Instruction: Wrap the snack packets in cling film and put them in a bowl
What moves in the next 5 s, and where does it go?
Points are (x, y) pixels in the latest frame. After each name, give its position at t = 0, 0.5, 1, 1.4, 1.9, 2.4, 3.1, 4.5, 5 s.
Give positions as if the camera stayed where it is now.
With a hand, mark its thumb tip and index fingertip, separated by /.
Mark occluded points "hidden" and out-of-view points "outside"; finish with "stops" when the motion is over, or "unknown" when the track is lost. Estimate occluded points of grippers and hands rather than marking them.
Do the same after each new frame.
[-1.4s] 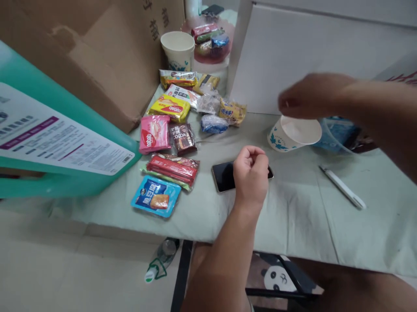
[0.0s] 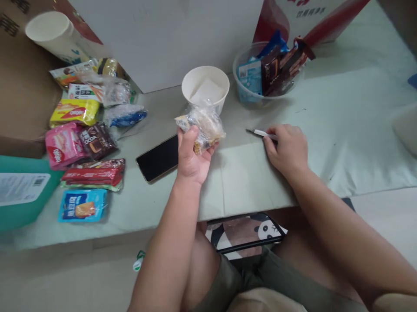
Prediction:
yellow snack packet with black stripe: (201, 128) (241, 147) (233, 148) (235, 147) (234, 147) (235, 144) (250, 160) (255, 146) (259, 150)
clear cling film sheet: (205, 123) (250, 157) (239, 157) (239, 150) (240, 150) (238, 146) (233, 147) (232, 145) (238, 150)
white utility knife: (266, 134) (287, 131) (260, 147) (251, 148) (268, 159) (280, 140) (289, 144) stops
left hand: (202, 125)/(195, 123) (244, 156)/(221, 125) (238, 157)/(228, 131) (245, 158)/(229, 133) (243, 158)/(226, 138) (246, 159)/(225, 128) (228, 141)/(227, 146) (205, 127)/(196, 133) (185, 125)/(188, 131)
right hand: (266, 138)/(265, 136) (289, 136)/(281, 135) (264, 152)/(251, 142) (257, 155)/(245, 145) (276, 165)/(263, 158) (284, 145)/(274, 137) (253, 171)/(248, 144) (278, 148)/(276, 145) (285, 179)/(287, 186)

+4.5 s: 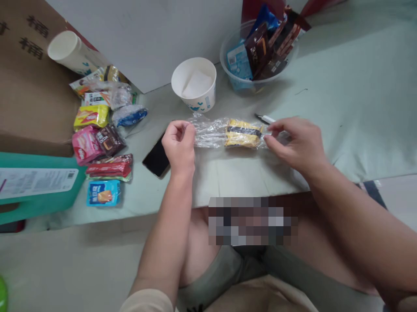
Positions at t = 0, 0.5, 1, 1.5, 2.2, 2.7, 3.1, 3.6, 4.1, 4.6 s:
yellow snack packet with black stripe: (243, 134) (244, 137) (246, 142) (247, 148) (248, 148) (244, 151) (247, 151) stops
clear cling film sheet: (220, 134) (224, 139) (226, 144) (228, 158) (245, 162) (226, 162) (223, 162) (220, 161) stops
left hand: (192, 119)/(186, 126) (171, 119)/(177, 124) (207, 133)/(202, 124) (200, 125)/(194, 125) (224, 167)/(217, 135) (192, 119)/(195, 130) (203, 125)/(198, 142) (200, 127)/(191, 123) (184, 124)/(182, 125) (179, 117)/(177, 126)
right hand: (269, 135)/(267, 132) (273, 166)/(276, 173) (246, 179)/(235, 162) (259, 179)/(254, 185) (265, 145)/(265, 108) (247, 161)/(237, 137) (245, 160)/(241, 146) stops

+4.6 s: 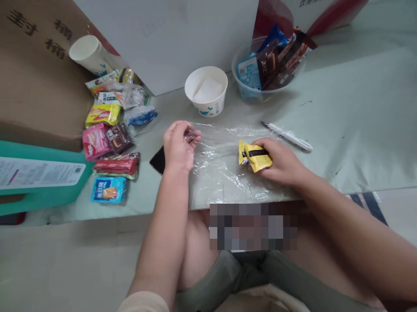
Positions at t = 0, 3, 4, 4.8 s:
yellow snack packet with black stripe: (255, 156) (253, 74) stops
clear cling film sheet: (227, 166) (220, 162) (214, 159) (228, 154)
left hand: (191, 119)/(188, 128) (198, 127)/(197, 136) (146, 115)/(156, 123) unknown
right hand: (250, 167)/(249, 151) (260, 89)/(254, 80) (274, 167)/(257, 162) (280, 165)/(281, 169)

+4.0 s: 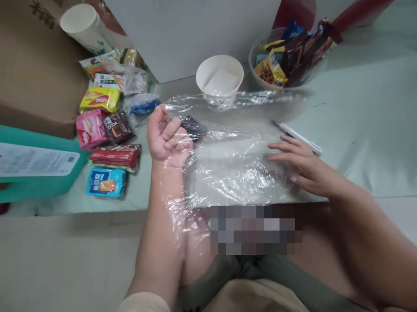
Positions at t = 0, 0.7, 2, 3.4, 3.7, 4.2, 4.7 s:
clear cling film sheet: (225, 156) (238, 152) (248, 158) (238, 160) (237, 161) (241, 160) (241, 159)
right hand: (283, 169)/(267, 162) (294, 167)/(295, 171) (295, 129)/(297, 136) (275, 162)/(268, 154) (257, 171)/(245, 153) (250, 173)/(242, 152) (255, 166)/(251, 146)

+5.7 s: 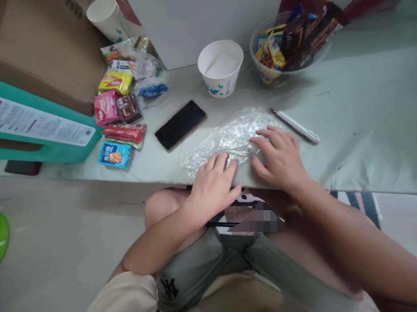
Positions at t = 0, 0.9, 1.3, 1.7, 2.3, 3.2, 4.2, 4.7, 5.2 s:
clear cling film sheet: (233, 142) (241, 152) (257, 158) (262, 142) (257, 123) (252, 123) (245, 146) (244, 148) (251, 140)
left hand: (238, 183)/(238, 164) (213, 181)/(218, 174) (228, 190)/(246, 162) (241, 159)/(240, 147) (242, 141)/(240, 149) (235, 132)/(236, 118) (230, 134)/(226, 147) (223, 140)/(224, 138) (225, 137)/(226, 134)
right hand: (256, 153)/(251, 140) (240, 185)/(226, 179) (275, 172)/(280, 177) (281, 139)/(280, 154) (274, 119)/(269, 134) (264, 137)/(276, 113) (261, 150)/(259, 156) (263, 142)/(261, 145) (230, 177)/(230, 156)

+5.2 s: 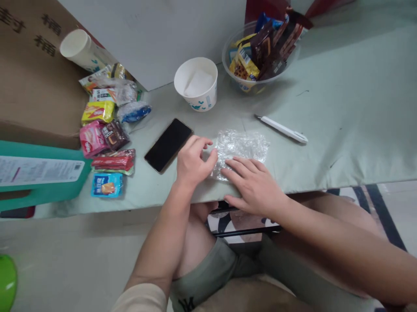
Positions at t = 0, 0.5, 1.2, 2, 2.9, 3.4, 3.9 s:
clear cling film sheet: (240, 151) (246, 138) (230, 144) (233, 145) (228, 147) (230, 145) (232, 151)
left hand: (214, 152)/(215, 148) (219, 159)/(222, 160) (210, 154)/(213, 150) (213, 144)/(212, 137) (203, 145)/(210, 146) (213, 145)/(217, 145) (235, 149)/(230, 151)
right hand: (225, 191)/(222, 169) (236, 169)/(230, 158) (244, 163)/(241, 161) (250, 148)/(249, 138) (238, 160)/(232, 149) (239, 148)/(235, 152) (234, 155)/(237, 151)

